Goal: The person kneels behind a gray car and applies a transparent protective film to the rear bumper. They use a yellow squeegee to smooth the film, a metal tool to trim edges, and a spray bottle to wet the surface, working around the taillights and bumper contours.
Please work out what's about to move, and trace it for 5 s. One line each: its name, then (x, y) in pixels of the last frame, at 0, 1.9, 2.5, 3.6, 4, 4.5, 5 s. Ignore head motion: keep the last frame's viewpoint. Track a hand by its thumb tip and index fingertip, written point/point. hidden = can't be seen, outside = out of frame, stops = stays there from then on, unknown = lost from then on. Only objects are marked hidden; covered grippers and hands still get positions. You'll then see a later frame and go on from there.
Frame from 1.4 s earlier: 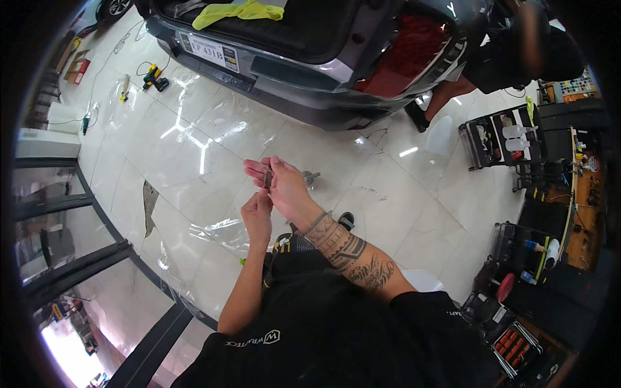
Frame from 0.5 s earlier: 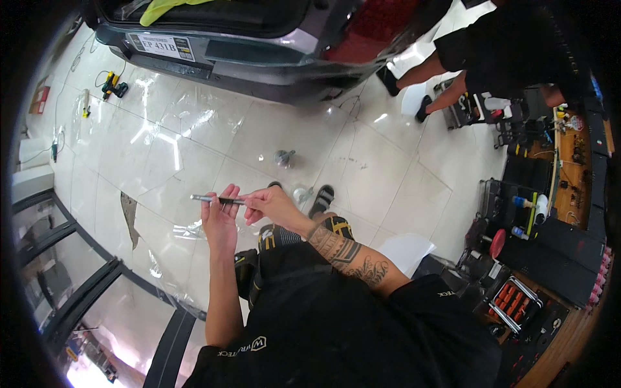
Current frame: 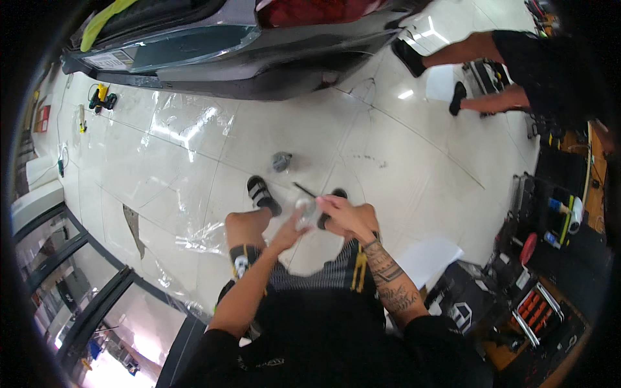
slim metal utility knife: (307, 191) (241, 148) (359, 172) hidden hidden hidden hidden
yellow squeegee: hidden hidden hidden (351, 47) (381, 46) (380, 42) (374, 58)
white spray bottle with gray trigger: (306, 210) (222, 169) stops
left hand: (308, 229)/(302, 204) (260, 218)/(258, 218) (283, 214)/(279, 213) (296, 102)/(300, 89) (276, 135)/(277, 123) (284, 149)/(286, 142) (293, 144)/(297, 138)
right hand: (317, 200)/(318, 203) (251, 147)/(253, 141) (376, 167)/(377, 159) (354, 57)/(348, 44) (385, 53)/(375, 46) (389, 50)/(382, 43) (386, 59)/(379, 49)

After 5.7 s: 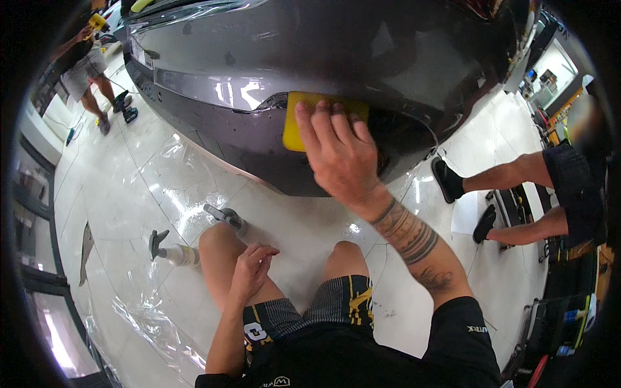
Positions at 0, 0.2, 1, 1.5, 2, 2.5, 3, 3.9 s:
yellow squeegee: (315, 120) (282, 143) (181, 112) (243, 156) (191, 221) (245, 104) (210, 83) (227, 73)
left hand: (268, 258)/(275, 254) (264, 257)/(270, 253) (256, 255)/(262, 251) (250, 258)/(257, 255) (191, 227)/(191, 206) (231, 130)/(249, 111) (206, 103)/(222, 81) (211, 84)/(223, 71)
right hand: (326, 129)/(307, 98) (312, 137)/(293, 119) (201, 133)/(202, 119) (241, 167)/(239, 150) (221, 265)/(205, 245) (377, 130)/(374, 113) (365, 129)/(367, 109) (358, 129)/(359, 107)

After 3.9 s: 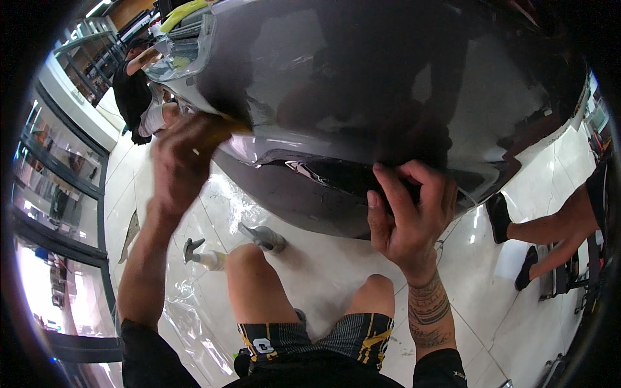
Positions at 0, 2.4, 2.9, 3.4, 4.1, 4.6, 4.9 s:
slim metal utility knife: hidden hidden hidden (186, 323) (463, 269) (497, 197) (509, 95)
yellow squeegee: (231, 124) (252, 271) (260, 273) (260, 277) (244, 285) stops
left hand: (217, 136)/(224, 123) (279, 282)/(275, 259) (286, 278)/(264, 252) (262, 284)/(253, 263) (286, 239)/(293, 204) (296, 198)/(280, 98) (247, 125)/(227, 58)

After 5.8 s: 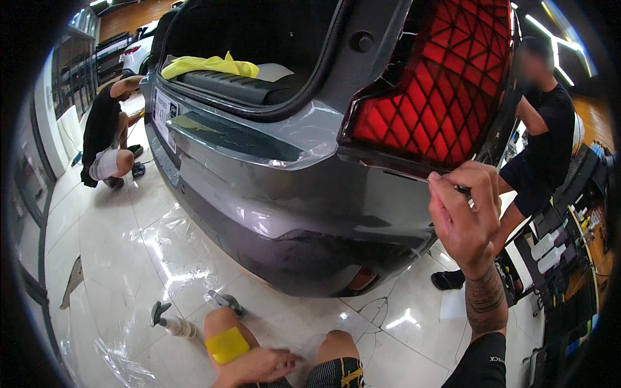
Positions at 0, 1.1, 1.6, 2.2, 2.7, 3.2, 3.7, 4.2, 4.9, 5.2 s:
slim metal utility knife: (419, 178) (407, 175) (405, 173) (401, 176) (397, 176) (399, 175) (406, 179) (406, 178) (423, 181) (430, 181)
left hand: (292, 372)/(298, 363) outside/(284, 387) stops
right hand: (438, 190)/(438, 172) (428, 194)/(426, 173) (428, 193)/(426, 172) (433, 191)/(429, 175) (433, 197)/(432, 178) (434, 199)/(436, 179) (441, 204)/(442, 184) (439, 205)/(438, 182) (453, 199)/(454, 179) (455, 192)/(458, 179)

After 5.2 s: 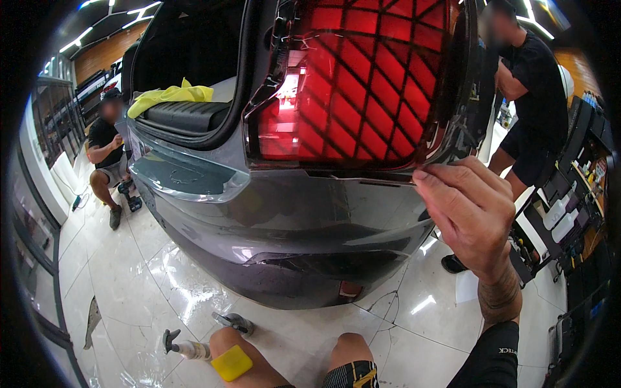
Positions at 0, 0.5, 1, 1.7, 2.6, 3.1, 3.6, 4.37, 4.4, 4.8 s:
slim metal utility knife: (390, 182) (407, 182) (419, 182) (433, 180) (441, 173) (448, 173) (455, 169) (465, 161) (465, 161) (473, 158)
right hand: (427, 189)/(426, 174) (435, 186)/(439, 174) (445, 187)/(447, 174) (457, 186)/(460, 175) (470, 180)/(472, 170) (477, 177)/(479, 170) (479, 175)/(481, 167) (488, 165)/(489, 157) (489, 165)/(490, 156) (498, 161)/(496, 151)

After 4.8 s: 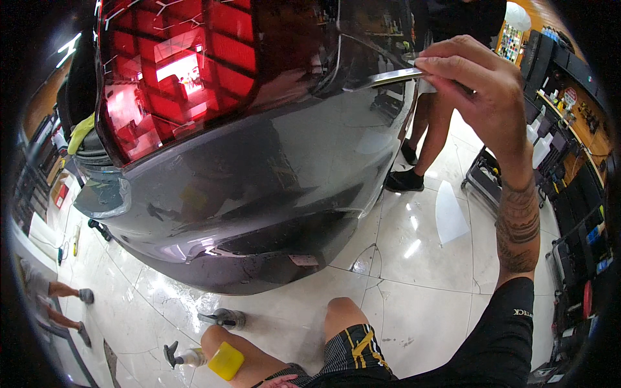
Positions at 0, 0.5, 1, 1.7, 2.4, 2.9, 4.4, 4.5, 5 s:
slim metal utility knife: (393, 77) (394, 62) (393, 48) (385, 31) (379, 16) (368, 10) hidden hidden hidden
right hand: (431, 75)/(423, 61) (433, 60)/(425, 45) (419, 37)/(426, 35) (409, 9)/(424, 10) outside outside outside outside outside

